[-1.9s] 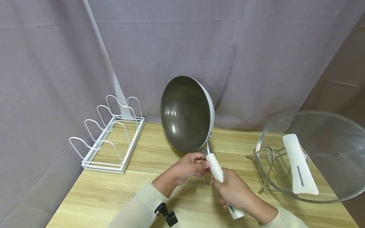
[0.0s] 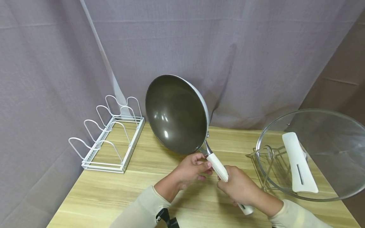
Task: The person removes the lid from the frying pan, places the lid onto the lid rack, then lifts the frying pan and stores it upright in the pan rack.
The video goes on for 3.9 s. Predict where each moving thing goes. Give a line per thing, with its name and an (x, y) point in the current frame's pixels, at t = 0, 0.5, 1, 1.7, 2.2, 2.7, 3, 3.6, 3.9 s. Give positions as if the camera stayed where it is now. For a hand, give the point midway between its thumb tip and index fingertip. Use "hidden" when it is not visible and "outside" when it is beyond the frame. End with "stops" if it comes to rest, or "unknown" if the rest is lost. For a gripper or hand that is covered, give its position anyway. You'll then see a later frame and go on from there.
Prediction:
frying pan with white handle: (180, 118) (175, 119) (169, 120) (166, 121) (162, 121) (162, 121) (161, 121) (157, 120) (157, 120)
left hand: (218, 162) (218, 162) (218, 161) (218, 160) (218, 159) (218, 157) (217, 156) (214, 155) (214, 154)
right hand: (224, 182) (227, 182) (230, 180) (230, 177) (230, 174) (229, 171) stops

